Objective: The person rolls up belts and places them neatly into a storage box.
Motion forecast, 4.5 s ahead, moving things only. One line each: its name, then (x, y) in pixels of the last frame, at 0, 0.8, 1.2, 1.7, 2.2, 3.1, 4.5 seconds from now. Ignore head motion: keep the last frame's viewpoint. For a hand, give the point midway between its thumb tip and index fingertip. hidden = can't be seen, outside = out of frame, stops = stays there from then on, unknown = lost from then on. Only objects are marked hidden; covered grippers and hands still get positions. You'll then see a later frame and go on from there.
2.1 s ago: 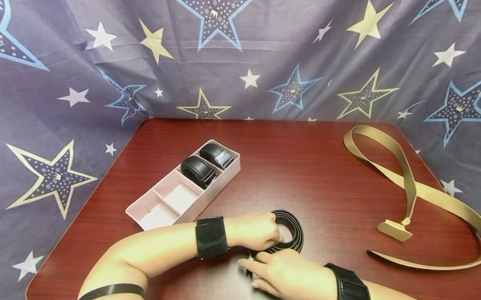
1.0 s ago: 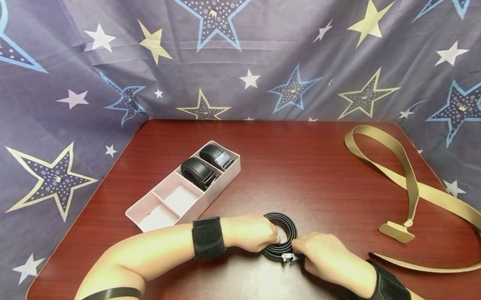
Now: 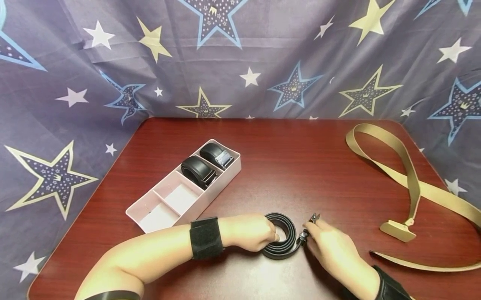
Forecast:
right hand: (298, 233) (290, 240) (293, 228) (284, 223) (280, 215) (268, 217) (266, 219)

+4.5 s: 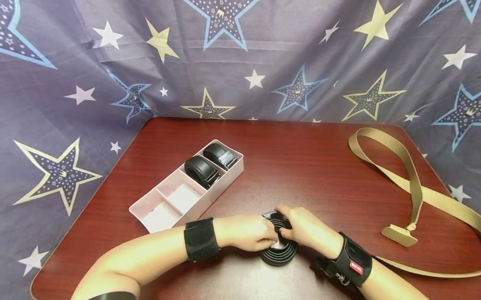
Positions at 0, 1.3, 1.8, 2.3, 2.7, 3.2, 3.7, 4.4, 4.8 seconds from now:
black leather belt: (278, 242) (278, 235) (279, 227) (275, 237) (273, 245) (278, 253) (275, 250) (252, 234) (230, 217)
left hand: (263, 241) (264, 215) (257, 205) (257, 216) (257, 229) (262, 235) (255, 240) (236, 225) (214, 212)
right hand: (268, 220) (272, 212) (273, 208) (269, 221) (260, 221) (269, 229) (268, 233) (268, 228) (252, 235)

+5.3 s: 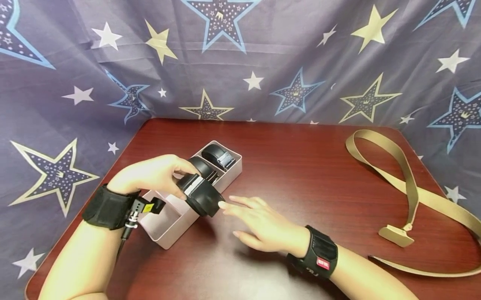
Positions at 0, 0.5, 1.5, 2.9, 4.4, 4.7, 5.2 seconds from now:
black leather belt: (201, 195) (182, 189) stops
left hand: (185, 192) (168, 185) (169, 189) (169, 189) (292, 232) (294, 239) (292, 243)
right hand: (221, 222) (200, 213) (198, 224) (194, 225) (317, 226) (349, 219) (351, 246)

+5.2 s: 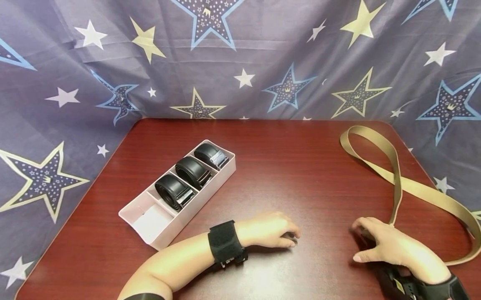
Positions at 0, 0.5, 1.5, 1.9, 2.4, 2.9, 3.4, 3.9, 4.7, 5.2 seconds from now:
tan canvas belt: (398, 182) (390, 181) (370, 186) (360, 186) (335, 183) (312, 181) (316, 183) (325, 186) (334, 187) (314, 196)
left hand: (286, 240) (291, 237) (264, 235) (248, 228) (224, 236) (211, 247) (236, 240) (280, 235) (288, 267) (244, 223)
right hand: (344, 241) (325, 243) (354, 269) (356, 266) (294, 259) (276, 268) (280, 276) (285, 233) (322, 225) (345, 222)

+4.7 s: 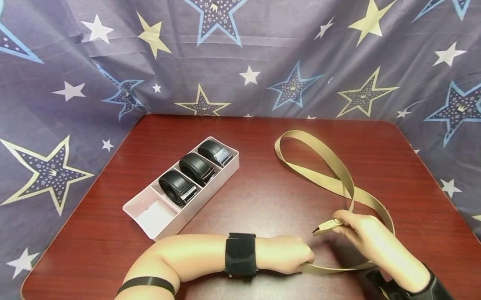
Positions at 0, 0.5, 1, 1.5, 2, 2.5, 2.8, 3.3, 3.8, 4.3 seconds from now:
tan canvas belt: (340, 187) (319, 196) (313, 201) (314, 203) (313, 203) (313, 203) (324, 200) (318, 183) (320, 177) (324, 181)
left hand: (290, 266) (247, 221) (227, 216) (233, 205) (236, 198) (238, 173) (232, 168) (257, 222) (276, 281) (261, 274)
right hand: (326, 225) (350, 222) (360, 243) (355, 251) (316, 256) (302, 250) (297, 235) (291, 225) (278, 227) (276, 231)

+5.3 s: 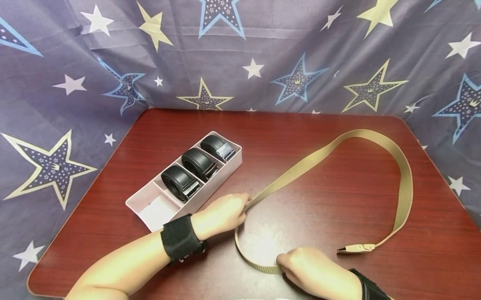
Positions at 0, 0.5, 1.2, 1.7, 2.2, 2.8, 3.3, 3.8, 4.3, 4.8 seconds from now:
tan canvas belt: (317, 157) (319, 165) (320, 165) (321, 167) (323, 165) (329, 156) (335, 155) (344, 158) (346, 164) (346, 164)
left hand: (237, 209) (251, 220) (253, 233) (252, 234) (249, 231) (255, 220) stops
right hand: (275, 269) (265, 250) (255, 231) (294, 237) unknown

